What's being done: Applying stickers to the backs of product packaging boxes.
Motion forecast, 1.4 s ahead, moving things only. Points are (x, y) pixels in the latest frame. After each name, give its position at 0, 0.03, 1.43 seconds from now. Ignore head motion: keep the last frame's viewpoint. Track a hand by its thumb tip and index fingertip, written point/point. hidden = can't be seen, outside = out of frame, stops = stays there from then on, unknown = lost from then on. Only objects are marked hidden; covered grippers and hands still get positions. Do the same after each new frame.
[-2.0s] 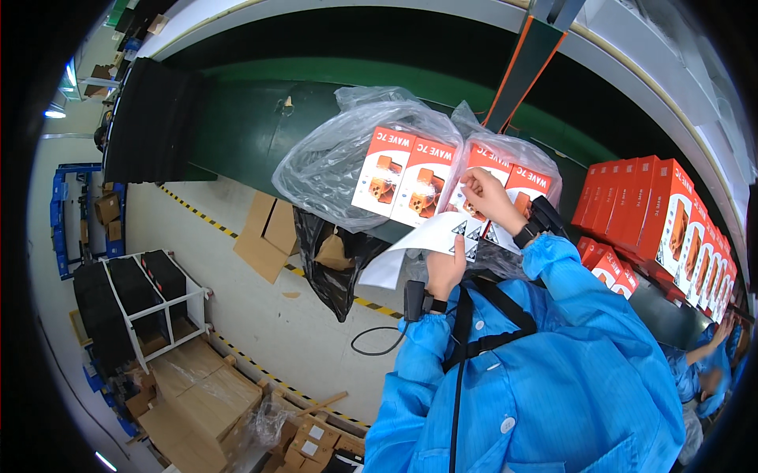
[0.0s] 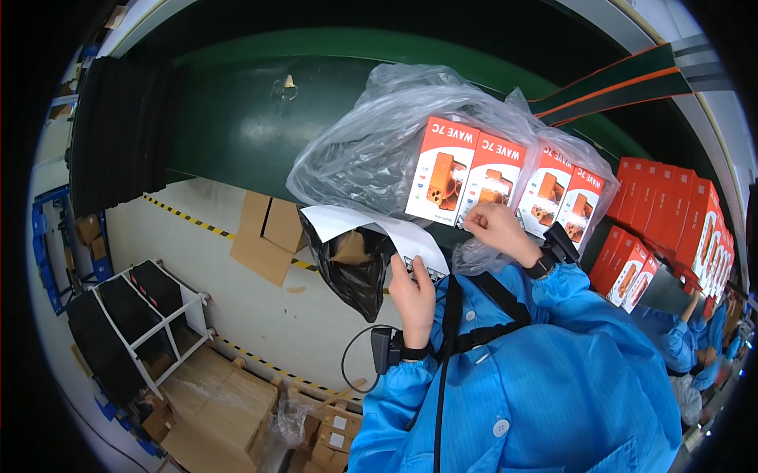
white sticker backing sheet: (381, 229) (381, 229) (348, 214)
left hand: (416, 259)/(410, 257) (417, 259)/(411, 257) (431, 268)/(428, 257)
right hand: (467, 227)/(470, 225) (467, 226)/(470, 224) (443, 264)/(443, 249)

